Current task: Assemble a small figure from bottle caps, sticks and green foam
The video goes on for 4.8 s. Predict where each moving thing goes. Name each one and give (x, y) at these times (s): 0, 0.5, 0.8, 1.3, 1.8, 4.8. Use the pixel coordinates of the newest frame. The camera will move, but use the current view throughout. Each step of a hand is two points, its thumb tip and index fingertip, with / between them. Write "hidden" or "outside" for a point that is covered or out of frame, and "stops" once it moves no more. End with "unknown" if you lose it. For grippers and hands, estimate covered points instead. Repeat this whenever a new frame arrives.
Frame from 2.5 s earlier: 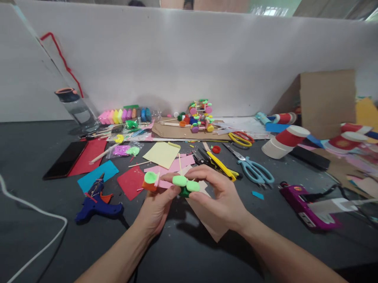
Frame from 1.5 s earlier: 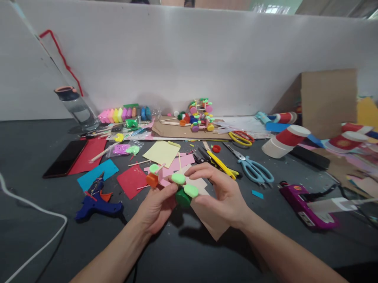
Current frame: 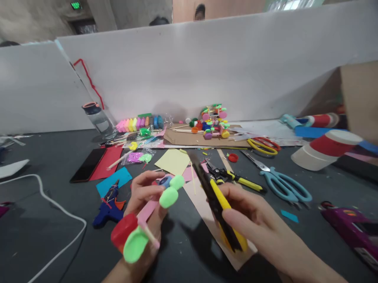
toy scooter figure of bottle caps, sticks and green foam: (149, 214) (145, 220) (143, 220) (145, 218) (148, 219) (168, 217)
yellow utility knife: (220, 206) (212, 226) (212, 227) (213, 224) (215, 223) hidden
left hand: (170, 190)/(167, 192) (165, 200)/(161, 204) (164, 200)/(161, 204) (164, 197)/(161, 202) (165, 199)/(163, 202) (185, 197)/(186, 200)
right hand: (217, 203)/(210, 208) (221, 243)/(211, 236) (222, 244)/(210, 236) (218, 239)/(209, 228) (220, 236)/(213, 230) unknown

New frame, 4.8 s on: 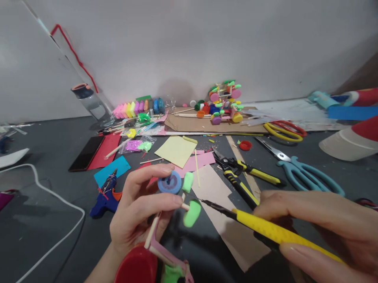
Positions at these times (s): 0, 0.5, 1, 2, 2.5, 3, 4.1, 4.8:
toy scooter figure of bottle caps, sticks and green foam: (161, 228) (159, 226) (154, 221) (159, 193) (181, 207) (182, 208) (184, 210) (169, 197)
yellow utility knife: hidden hidden (270, 224) (219, 178) (221, 176) (221, 176) (221, 176) (222, 180)
left hand: (185, 200)/(186, 204) (185, 205)/(183, 204) (177, 203)/(178, 201) (176, 191)/(176, 177) (197, 213)/(196, 192) (197, 212)/(196, 190) (199, 214)/(204, 198) (197, 206)/(192, 188)

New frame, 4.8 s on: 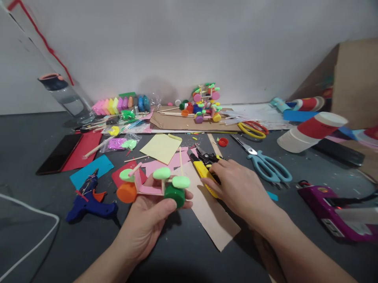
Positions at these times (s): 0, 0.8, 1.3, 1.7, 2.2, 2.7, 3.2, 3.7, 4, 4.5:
toy scooter figure of bottle caps, sticks and green foam: (154, 189) (129, 190) (126, 188) (126, 187) (131, 185) (160, 193) (162, 195) (163, 193) (163, 190) (163, 190)
yellow utility knife: (203, 172) (227, 177) (228, 190) (228, 184) (200, 168) (195, 166) stops
left hand: (180, 194)/(176, 179) (161, 206)/(164, 186) (158, 199)/(162, 185) (158, 196)/(162, 179) (158, 200)/(164, 180) (181, 211)/(184, 185) (187, 214)/(187, 188) (179, 206)/(190, 180) (181, 201)/(188, 184) (182, 199)/(179, 181)
right hand: (206, 175)/(213, 178) (238, 177)/(230, 170) (244, 198)/(232, 177) (239, 195)/(230, 178) (200, 170)/(205, 169) (193, 216)/(189, 195) (195, 207)/(189, 198) (196, 203)/(189, 193) (196, 207)/(192, 176) (183, 197)/(181, 186)

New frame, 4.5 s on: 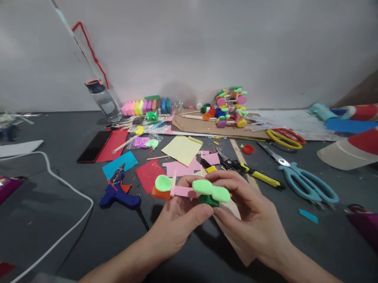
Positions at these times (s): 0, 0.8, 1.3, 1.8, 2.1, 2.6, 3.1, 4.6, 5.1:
toy scooter figure of bottle caps, sticks and green foam: (190, 191) (206, 177) (203, 187) (186, 195) (188, 197) (187, 197) (187, 196) (190, 190) (192, 205)
left hand: (213, 202)/(207, 184) (168, 172)/(177, 169) (169, 169)/(171, 177) (170, 195)/(168, 201) (169, 198)/(168, 202) (168, 197)/(167, 204) (167, 197)/(168, 203) (183, 202)/(185, 197) (192, 212)/(194, 209)
right hand: (209, 201)/(208, 190) (224, 188)/(224, 176) (221, 192)/(218, 178) unknown

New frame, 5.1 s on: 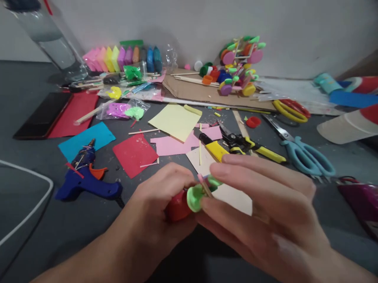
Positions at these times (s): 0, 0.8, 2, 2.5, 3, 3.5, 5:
toy scooter figure of bottle caps, sticks and green foam: (198, 196) (198, 202) (207, 205) (199, 194) (206, 196) (201, 196) (201, 195)
left hand: (198, 204)/(201, 201) (195, 211)/(210, 205) (190, 211)/(215, 205) (195, 203)/(201, 191) (199, 198)/(206, 192) (196, 203)/(201, 191) (188, 191)/(191, 198)
right hand: (210, 206)/(204, 208) (207, 199)/(196, 198) (212, 209)/(208, 215) (211, 227)/(206, 173) (210, 195)/(201, 182) (199, 192)/(190, 185) (195, 193)/(193, 191)

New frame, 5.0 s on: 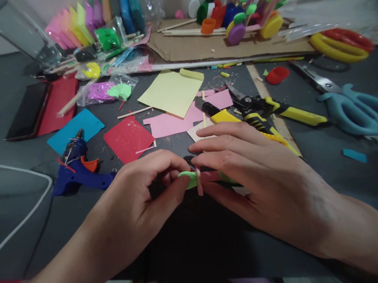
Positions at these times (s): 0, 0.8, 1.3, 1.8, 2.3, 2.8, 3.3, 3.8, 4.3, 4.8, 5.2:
left hand: (190, 175)/(194, 183) (188, 171)/(193, 183) (188, 171)/(194, 178) (186, 172)/(195, 180) (188, 177)/(192, 174) (180, 179)/(189, 188) (183, 178)/(191, 189) (184, 178)/(189, 186) (185, 176)/(192, 186) (178, 166)/(184, 166) (185, 172)/(193, 178)
right hand: (198, 177)/(196, 174) (199, 176)/(198, 180) (197, 173)/(195, 171) (200, 176)/(202, 181) (199, 175)/(200, 180) (199, 176)/(203, 182) (198, 176)/(203, 181) (199, 176)/(201, 181) (198, 180)/(205, 184) (198, 177)/(197, 176) (198, 176)/(198, 177)

